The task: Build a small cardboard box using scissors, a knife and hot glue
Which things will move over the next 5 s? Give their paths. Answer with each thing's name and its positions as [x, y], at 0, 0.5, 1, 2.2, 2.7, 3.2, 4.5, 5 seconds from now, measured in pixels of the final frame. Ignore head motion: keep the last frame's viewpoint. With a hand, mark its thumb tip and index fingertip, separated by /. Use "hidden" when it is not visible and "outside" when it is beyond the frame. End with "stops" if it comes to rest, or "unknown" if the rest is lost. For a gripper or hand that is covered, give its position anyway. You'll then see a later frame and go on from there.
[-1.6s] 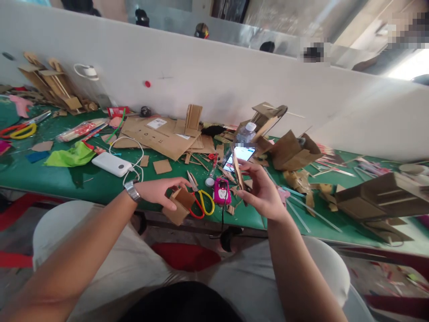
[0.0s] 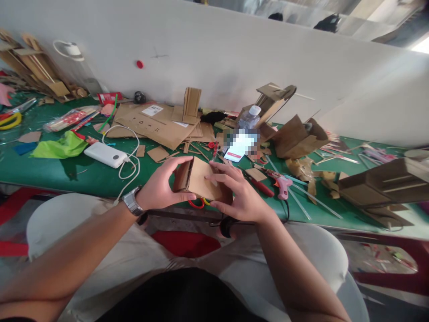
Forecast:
flat rectangular cardboard piece: [208, 181] [208, 182] [207, 182] [208, 182] [208, 182] [209, 183] [201, 157] [199, 154]
left hand: [196, 197]/[192, 158] [199, 201]/[191, 164] [201, 202]/[193, 165] [200, 199]/[199, 170] [201, 199]/[197, 167] [200, 199]/[199, 174] [167, 153]/[178, 150] [165, 150]/[184, 155]
right hand: [210, 203]/[206, 178] [209, 203]/[204, 180] [209, 203]/[203, 181] [211, 203]/[203, 181] [211, 203]/[204, 181] [213, 202]/[205, 181] [243, 174]/[238, 163] [227, 178]/[223, 163]

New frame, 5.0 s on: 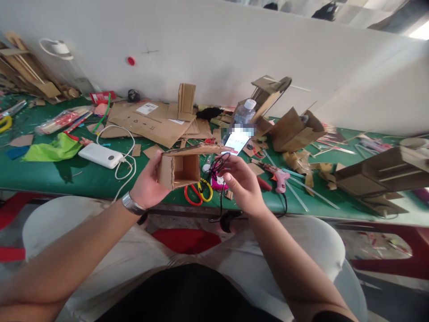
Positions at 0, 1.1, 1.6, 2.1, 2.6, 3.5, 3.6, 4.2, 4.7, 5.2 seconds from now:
small open cardboard box: [179, 170] [172, 162] [186, 181] [179, 186] [183, 189] [182, 188] [183, 188] [167, 160] stops
flat rectangular cardboard piece: [194, 151] [186, 137] [202, 165] [209, 185] [208, 189] [208, 190] [208, 190] [235, 188] [192, 194] [169, 196]
scissors with red and yellow handles: [196, 190] [196, 190] [196, 190] [196, 190] [196, 190] [196, 190] [196, 190] [196, 190] [196, 190] [194, 179]
left hand: [159, 148]/[180, 152] [149, 141]/[170, 145] [168, 156]/[185, 160] [192, 198]/[194, 174] [199, 207]/[201, 176] [198, 206]/[201, 173] [198, 207]/[201, 172] [174, 169]/[168, 152] [196, 196]/[198, 185] [174, 174]/[169, 181]

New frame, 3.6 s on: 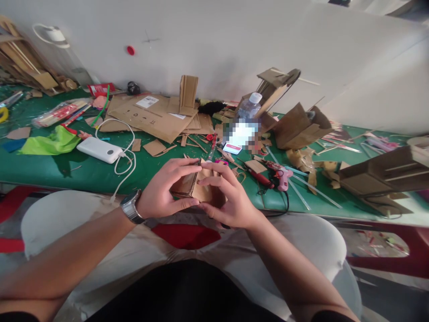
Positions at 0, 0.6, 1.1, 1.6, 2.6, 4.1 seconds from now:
small open cardboard box: [184, 185] [168, 156] stops
flat rectangular cardboard piece: [210, 187] [238, 186] [193, 191] [169, 192] [160, 186] [163, 197]
scissors with red and yellow handles: [198, 185] [198, 185] [198, 185] [195, 176] [201, 200] [200, 216]
left hand: [199, 204]/[203, 169] [174, 165]/[168, 148] [198, 193]/[200, 182] [175, 170]/[170, 177] [170, 165]/[158, 173] [182, 181]/[163, 184]
right hand: [199, 205]/[199, 185] [237, 173]/[239, 138] [200, 180]/[205, 173] [194, 192]/[190, 185] [223, 216]/[192, 189] [191, 213]/[188, 217]

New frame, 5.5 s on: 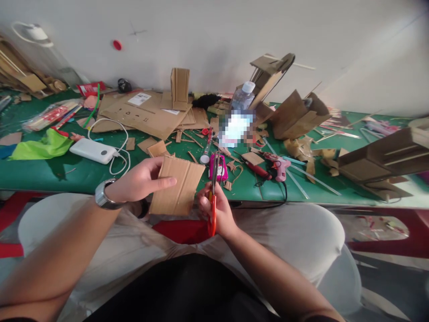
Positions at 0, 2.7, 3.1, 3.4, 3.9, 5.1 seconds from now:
flat rectangular cardboard piece: [176, 186] [164, 181] [162, 181] [163, 181] [163, 179] [166, 179]
scissors with red and yellow handles: [213, 197] [208, 211] stops
left hand: [180, 181]/[183, 172] [184, 185]/[185, 186] [183, 186]/[185, 184] [182, 183]/[182, 184] [182, 182]/[185, 192] [184, 182]/[186, 187]
right hand: [199, 197]/[205, 194] [196, 210]/[194, 211] [198, 213]/[194, 211] [195, 207]/[195, 211] [191, 206]/[194, 210] [192, 204]/[188, 213]

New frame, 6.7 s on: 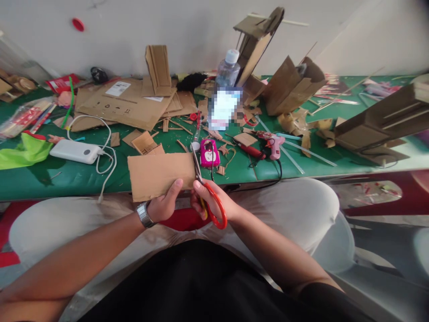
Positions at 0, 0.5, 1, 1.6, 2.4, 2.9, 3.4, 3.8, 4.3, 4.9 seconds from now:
small open cardboard box: [145, 145] [145, 145] [145, 145] [145, 145] [145, 145] [145, 145] [145, 145] [145, 145] [158, 148] [158, 162]
flat rectangular cardboard piece: [162, 176] [131, 158] [76, 126] [81, 107] [94, 109] [107, 113] [181, 151] [179, 180] [195, 161] [189, 158]
scissors with red and yellow handles: [204, 189] [202, 187] [214, 171] [242, 152] [246, 151] stops
right hand: [188, 182]/[196, 199] [184, 182]/[192, 188] [200, 171]/[207, 164] [240, 157]/[239, 144] unknown

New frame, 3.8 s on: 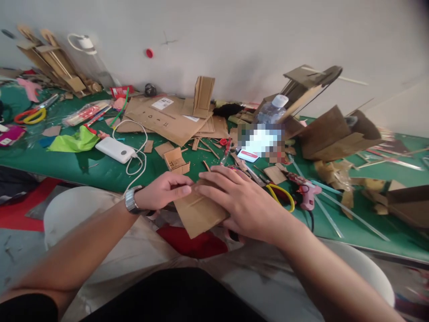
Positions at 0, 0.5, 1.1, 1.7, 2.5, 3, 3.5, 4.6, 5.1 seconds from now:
small open cardboard box: [176, 162] [185, 166] [186, 183] [189, 186] [187, 190] [186, 194] [187, 195] [188, 191] [188, 195]
flat rectangular cardboard piece: [201, 207] [220, 190] [217, 189] [216, 190] [215, 192] stops
left hand: [194, 189]/[191, 194] [189, 180]/[179, 149] [200, 215]/[195, 164] [199, 216]/[200, 164] [199, 225]/[202, 169] [200, 222]/[206, 177] [200, 216]/[208, 185] [199, 209]/[201, 166] [198, 206]/[204, 179]
right hand: [217, 213]/[194, 189] [221, 206]/[211, 172] [208, 217]/[211, 170] [209, 219]/[208, 170] [208, 226]/[206, 176] stops

